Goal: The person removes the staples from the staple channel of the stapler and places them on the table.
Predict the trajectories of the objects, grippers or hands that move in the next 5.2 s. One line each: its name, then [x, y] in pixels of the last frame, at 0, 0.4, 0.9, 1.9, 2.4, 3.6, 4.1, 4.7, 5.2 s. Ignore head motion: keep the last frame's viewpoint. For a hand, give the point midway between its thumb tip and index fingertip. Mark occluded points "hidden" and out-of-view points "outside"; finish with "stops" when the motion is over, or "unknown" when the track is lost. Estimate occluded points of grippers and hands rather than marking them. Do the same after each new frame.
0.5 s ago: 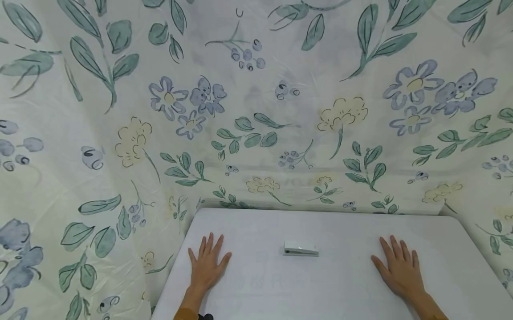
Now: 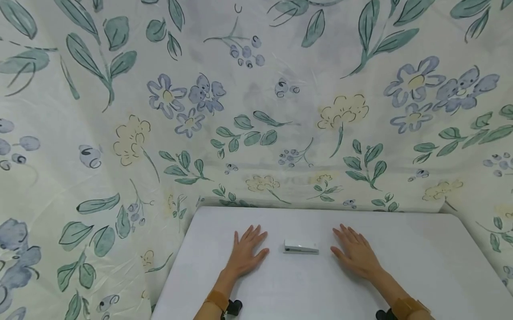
white stapler: [301, 247] [301, 247] [297, 243] [300, 242] [304, 243] [315, 243] [310, 243] stops
left hand: [254, 240] [273, 241] [277, 244] stops
right hand: [319, 237] [290, 237] [282, 240] [291, 233] [300, 232] [322, 234] [289, 242] [286, 241] [283, 243]

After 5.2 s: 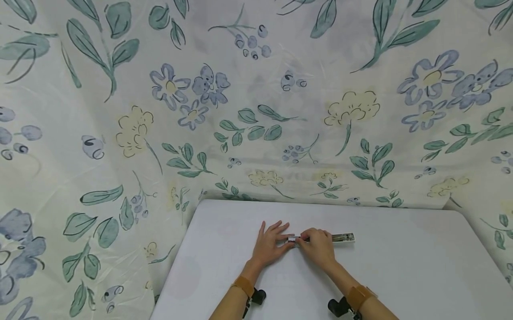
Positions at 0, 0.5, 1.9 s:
small strip of metal staples: [298, 238] [299, 239] [325, 245]
right hand: [285, 238] [286, 239] [310, 244]

